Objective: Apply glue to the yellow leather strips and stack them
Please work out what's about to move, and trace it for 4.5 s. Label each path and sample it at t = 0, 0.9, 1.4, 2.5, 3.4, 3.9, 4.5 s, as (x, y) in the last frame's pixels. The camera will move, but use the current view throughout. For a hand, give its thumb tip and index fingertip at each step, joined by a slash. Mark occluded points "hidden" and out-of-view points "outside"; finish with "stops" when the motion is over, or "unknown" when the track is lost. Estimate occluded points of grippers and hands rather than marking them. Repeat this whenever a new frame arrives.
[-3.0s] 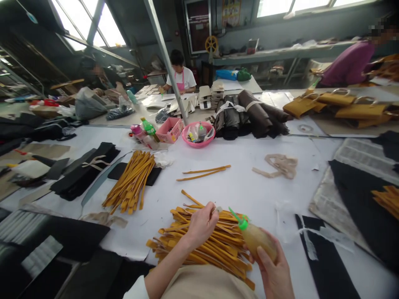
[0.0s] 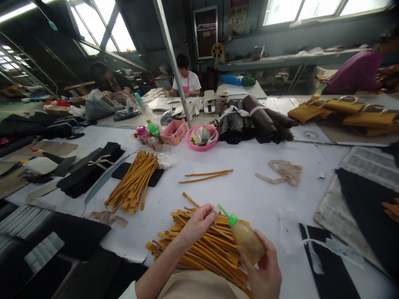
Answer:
glue bottle with green nozzle: (246, 239) (283, 238) (282, 242) (279, 251) (263, 257) (254, 254) (250, 249)
yellow leather strip: (212, 214) (198, 188) (205, 179) stops
yellow leather strip: hidden hidden (215, 221) (198, 215) (216, 217) stops
left hand: (218, 212)/(216, 220) (226, 179)/(226, 184) (243, 229)/(244, 226) (229, 215)/(235, 217) (223, 216)/(221, 224) stops
right hand: (243, 249)/(258, 234) (283, 239)/(287, 235) (282, 242)/(287, 241) (280, 254)/(283, 246) (258, 264)/(272, 248) (250, 262)/(266, 246) (246, 254)/(261, 239)

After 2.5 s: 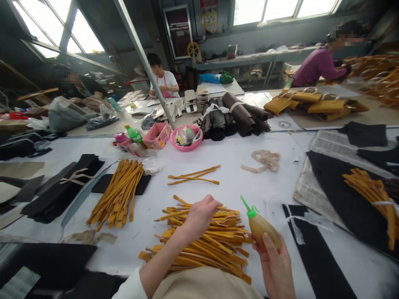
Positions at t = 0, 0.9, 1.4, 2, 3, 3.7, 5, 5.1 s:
glue bottle with green nozzle: (263, 231) (249, 240) (242, 238) (237, 235) (238, 232) (238, 219) (264, 223) (264, 223)
yellow leather strip: (189, 213) (207, 212) (206, 212) (207, 212) (205, 209) (205, 207) (177, 188) (188, 180)
left hand: (217, 208)/(223, 209) (211, 210)/(210, 217) (211, 209)/(210, 216) (210, 208)/(210, 215) (209, 204)/(208, 210) (209, 201)/(207, 207) (210, 173)/(210, 176) (215, 173)/(215, 171)
right hand: (263, 233)/(266, 226) (245, 247)/(257, 230) (239, 247)/(250, 229) (234, 240)/(246, 223) (234, 239)/(246, 223) (234, 228)/(246, 214) (268, 221)/(263, 217) (268, 221)/(264, 217)

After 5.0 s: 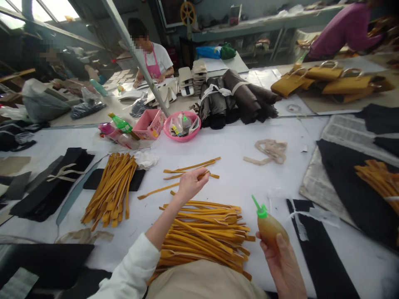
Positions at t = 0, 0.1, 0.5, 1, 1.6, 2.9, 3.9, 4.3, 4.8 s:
glue bottle with green nozzle: (271, 230) (271, 230) (266, 232) (264, 237) (260, 250) (248, 258) (243, 249) (249, 241) (243, 252)
yellow leather strip: (173, 185) (186, 175) (190, 174) stops
yellow leather strip: hidden hidden (195, 218) (186, 221) (203, 225) (204, 223) (201, 220) stops
left hand: (208, 173)/(209, 176) (214, 172)/(214, 168) (219, 226)/(219, 223) (219, 217)/(217, 219) (215, 224)/(201, 238) (209, 228)/(207, 237) (209, 223)/(209, 230) (209, 223)/(210, 229) (207, 220)/(207, 229)
right hand: (277, 230)/(270, 222) (277, 230)/(271, 222) (270, 232)/(267, 225) (268, 238)/(265, 226) (262, 256)/(260, 237) (246, 270)/(259, 247) (241, 261)/(254, 241) (244, 254)/(259, 236) (240, 260)/(254, 240)

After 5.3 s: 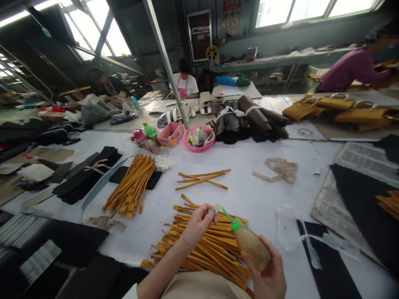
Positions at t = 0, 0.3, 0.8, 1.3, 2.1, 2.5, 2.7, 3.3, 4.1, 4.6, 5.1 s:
glue bottle with green nozzle: (251, 245) (250, 242) (249, 237) (252, 240) (253, 240) (279, 242) (280, 240) (276, 242) (270, 249) (272, 250) (267, 247)
yellow leather strip: (212, 213) (213, 212) (212, 212) (212, 212) (211, 211) (185, 202) (195, 181) (202, 184) stops
yellow leather strip: hidden hidden hidden hidden hidden hidden hidden (210, 220) (215, 232) (217, 234) (218, 235)
left hand: (215, 209)/(215, 217) (217, 210)/(216, 216) (217, 210)/(218, 213) (217, 210)/(218, 214) (215, 207)/(217, 213) (214, 185)/(214, 187) (221, 172)/(220, 169) (232, 225)/(232, 228) (226, 229)/(218, 235) (224, 232)/(224, 236) (223, 235)/(224, 235)
right hand: (244, 249)/(259, 236) (243, 246)/(258, 234) (244, 246)/(259, 232) (246, 247)/(261, 233) (250, 247)/(258, 231) (279, 242)/(283, 236) (281, 241)/(284, 238) (276, 242)/(280, 239) (271, 250)/(274, 241) (271, 251)/(274, 241) (268, 250)/(269, 238)

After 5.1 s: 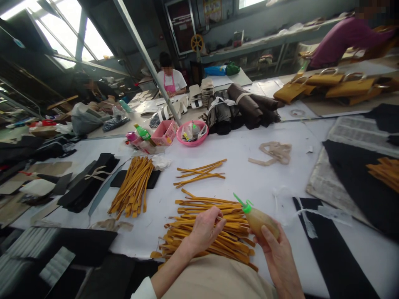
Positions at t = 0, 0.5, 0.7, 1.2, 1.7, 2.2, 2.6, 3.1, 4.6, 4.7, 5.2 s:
glue bottle with green nozzle: (261, 223) (260, 223) (259, 223) (257, 223) (257, 224) (257, 234) (248, 232) stops
yellow leather strip: (216, 220) (218, 216) (217, 215) (216, 216) (217, 217) (214, 210) stops
left hand: (220, 219)/(222, 219) (218, 215)/(219, 222) (219, 213)/(223, 216) (223, 214)/(213, 224) (219, 213)/(220, 223) (218, 206)/(218, 215) (218, 206)/(218, 211) (217, 208)/(218, 210) (214, 210)/(215, 208) stops
right hand: (261, 226)/(264, 216) (261, 225)/(263, 216) (260, 224)/(262, 216) (258, 225)/(260, 216) (258, 227)/(260, 217) (254, 242)/(264, 225) (248, 240)/(255, 224) stops

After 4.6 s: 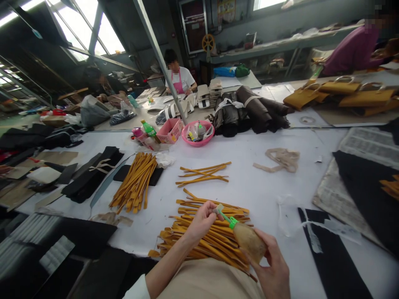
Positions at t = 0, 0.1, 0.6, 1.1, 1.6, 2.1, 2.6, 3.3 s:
glue bottle with green nozzle: (248, 240) (248, 240) (251, 240) (252, 240) (256, 239) (248, 238) (247, 234) (266, 228)
left hand: (217, 215)/(218, 212) (217, 215)/(219, 213) (217, 217)/(219, 214) (220, 211)/(217, 213) (219, 210)/(216, 212) (218, 213)/(216, 213) (218, 216)/(218, 215) (220, 208)/(220, 204)
right hand: (247, 248)/(254, 231) (248, 247)/(254, 230) (250, 248)/(256, 232) (252, 248)/(260, 232) (250, 244)/(263, 230) (245, 246)/(256, 229) (246, 243)/(253, 227) (265, 231)/(271, 223)

